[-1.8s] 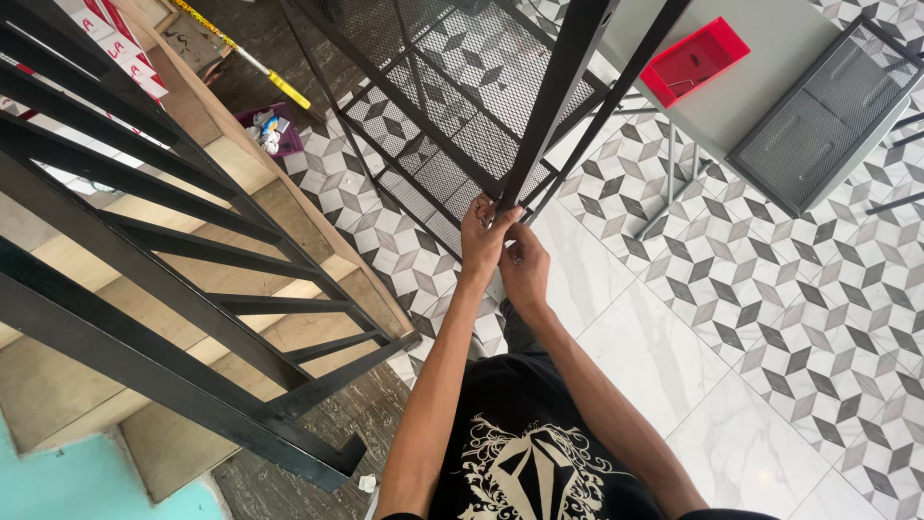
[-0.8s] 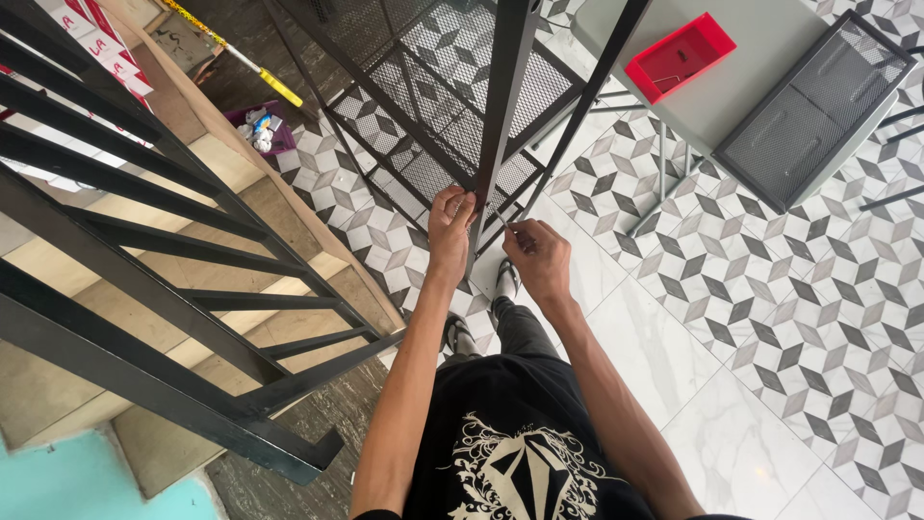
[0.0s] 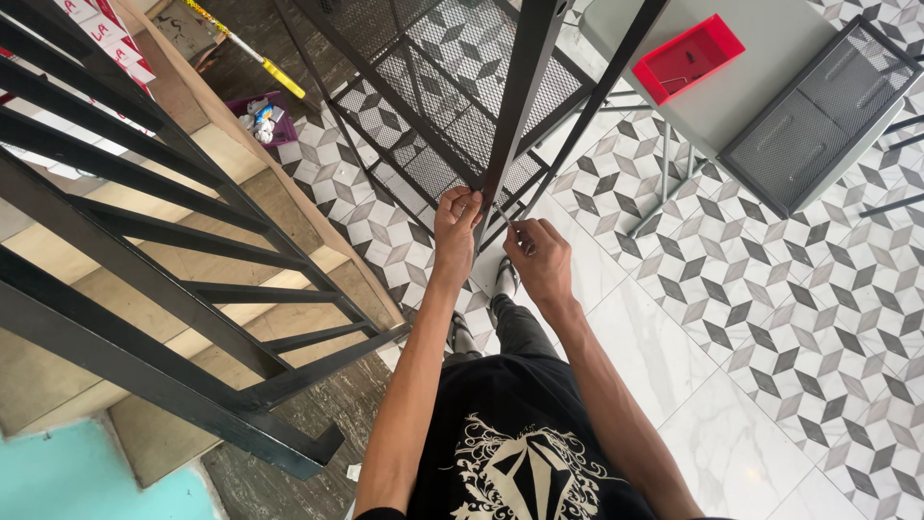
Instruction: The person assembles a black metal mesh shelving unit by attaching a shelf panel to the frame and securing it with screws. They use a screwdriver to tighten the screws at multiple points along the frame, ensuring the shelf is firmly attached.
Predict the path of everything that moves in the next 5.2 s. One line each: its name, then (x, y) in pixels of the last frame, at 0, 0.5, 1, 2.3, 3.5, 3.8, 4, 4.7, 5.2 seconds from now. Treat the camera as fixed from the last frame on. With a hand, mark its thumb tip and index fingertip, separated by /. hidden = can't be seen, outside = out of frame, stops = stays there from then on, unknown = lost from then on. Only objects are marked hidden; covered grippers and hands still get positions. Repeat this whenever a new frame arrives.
left hand: (475, 198)/(469, 192) (475, 199)/(470, 196) (488, 216)/(500, 207) (495, 213)/(500, 212) (493, 212)/(498, 213) (493, 209)/(496, 210) stops
right hand: (509, 232)/(512, 227) (519, 215)/(513, 220) (513, 216)/(514, 220) (505, 244)/(518, 243) (520, 211)/(512, 239) (506, 234)/(521, 232) (504, 222)/(506, 243) (515, 220)/(519, 228) (501, 231)/(511, 226)

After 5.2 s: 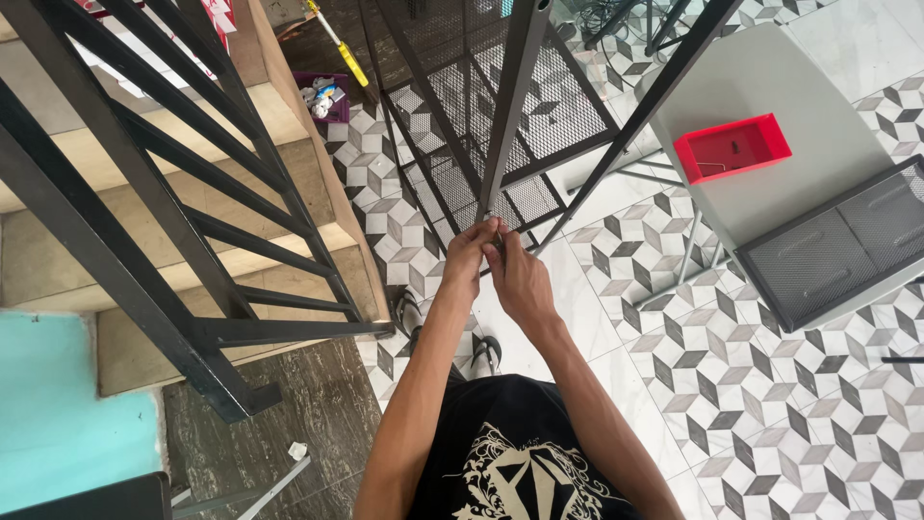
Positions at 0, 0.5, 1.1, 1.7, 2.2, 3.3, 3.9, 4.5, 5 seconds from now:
right hand: (493, 248)/(505, 246) (506, 247)/(514, 249) (501, 239)/(498, 254) (510, 244)/(518, 244) (511, 233)/(497, 254) (498, 241)/(509, 248) (503, 234)/(495, 257) (498, 238)/(502, 259) (509, 231)/(505, 255)

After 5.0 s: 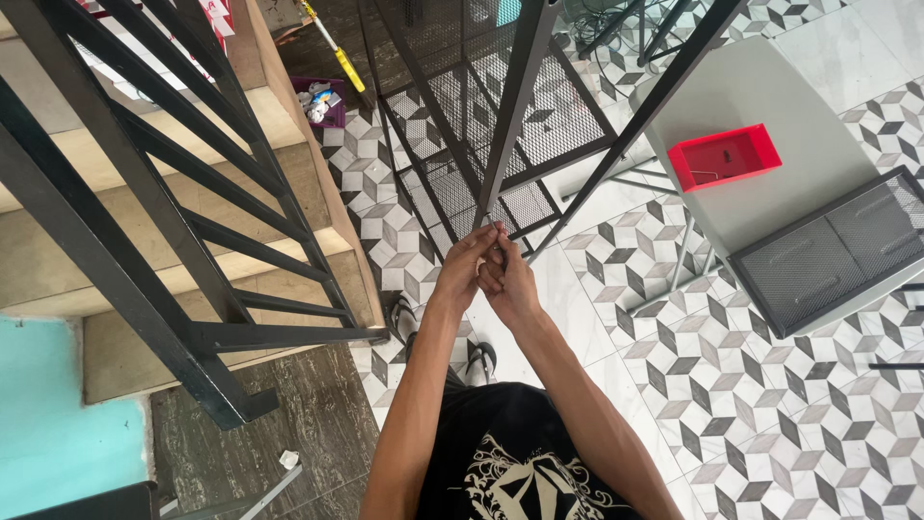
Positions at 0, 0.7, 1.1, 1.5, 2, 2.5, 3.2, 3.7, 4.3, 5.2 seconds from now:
left hand: (494, 229)/(504, 227) (494, 233)/(509, 230) (477, 218)/(451, 205) (486, 229)/(476, 219) (580, 163)/(565, 160) (574, 169)/(568, 167) (578, 170)/(569, 166) (578, 176)/(585, 173) stops
right hand: (506, 237)/(501, 260) (506, 237)/(499, 259) (500, 243)/(493, 256) (570, 226)/(564, 237) (611, 186)/(610, 198) (604, 187)/(604, 199) (598, 181)/(597, 198) (605, 187)/(595, 200) (604, 196)/(614, 195) (610, 189)/(606, 202)

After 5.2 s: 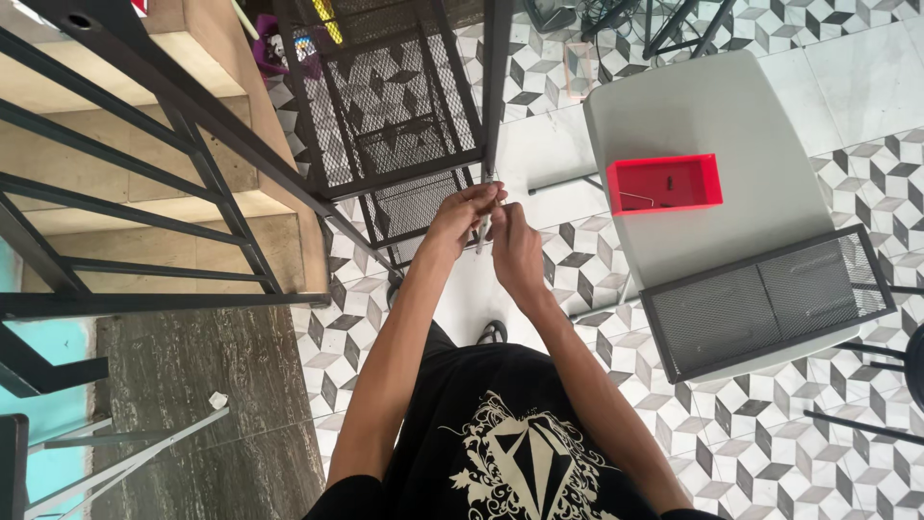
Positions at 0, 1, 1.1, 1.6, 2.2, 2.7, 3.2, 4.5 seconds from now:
right hand: (500, 211)/(499, 223) (493, 208)/(504, 217) (492, 206)/(505, 220) (512, 196)/(490, 196) (493, 211)/(505, 224) (492, 212)/(503, 223) (499, 202)/(480, 232) (493, 208)/(493, 224)

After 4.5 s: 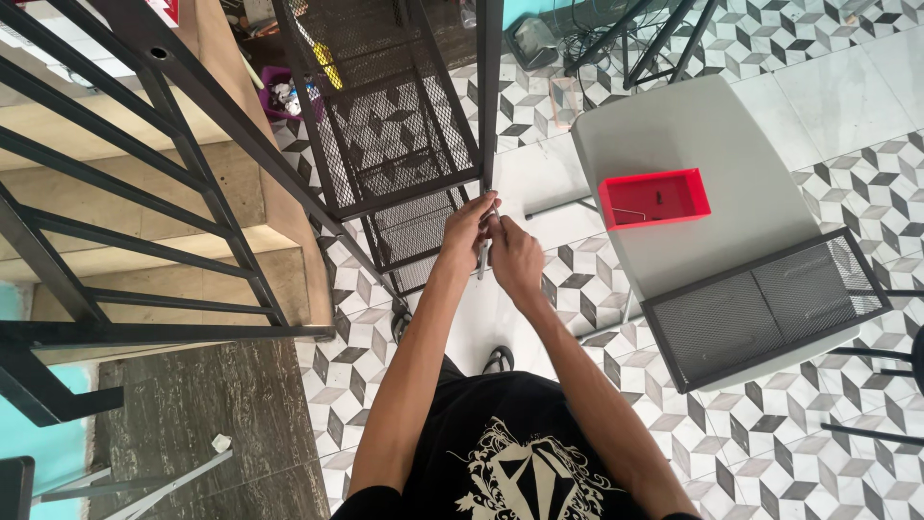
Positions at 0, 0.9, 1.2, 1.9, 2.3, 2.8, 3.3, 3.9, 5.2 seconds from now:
left hand: (492, 199)/(495, 201) (493, 200)/(497, 201) (493, 198)/(495, 202) (495, 198)/(501, 199) (495, 196)/(499, 201) (497, 194)/(502, 198) (497, 197)/(504, 199) (497, 194)/(504, 197) (504, 223)/(500, 218)
right hand: (496, 221)/(496, 237) (503, 216)/(493, 234) (494, 224)/(504, 235) (497, 215)/(507, 226) (500, 213)/(501, 229) (503, 213)/(504, 230) (496, 220)/(510, 225) (515, 212)/(502, 232) (520, 231)/(501, 249)

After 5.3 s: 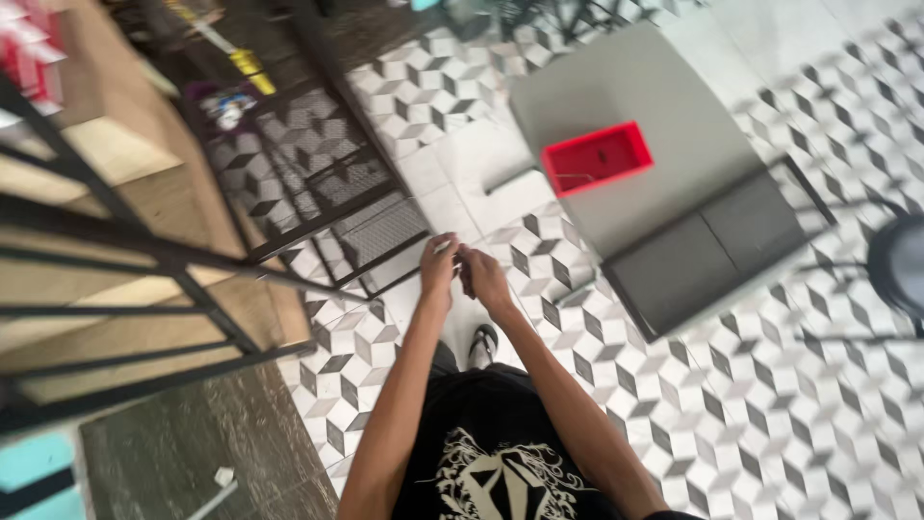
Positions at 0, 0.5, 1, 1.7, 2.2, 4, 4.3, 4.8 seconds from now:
small silver hex key screwdriver: (442, 247) (524, 257) (602, 266) hidden hidden hidden hidden hidden
black mesh shelf panel: (715, 246) (715, 246) (715, 246) (715, 246) (715, 246) outside outside outside
small black screws: (602, 156) (602, 156) (704, 195) (730, 239) hidden hidden outside hidden
left hand: (457, 239)/(454, 235) (529, 224)/(535, 223) (618, 260)/(614, 268) (622, 267)/(615, 284) (652, 275)/(645, 288) (524, 7)/outside (489, 14)/outside (484, 77)/(472, 94)
right hand: (469, 246)/(458, 267) (575, 238)/(573, 249) (684, 200)/(694, 196) (718, 243)/(715, 242) (756, 305)/(740, 299) unknown

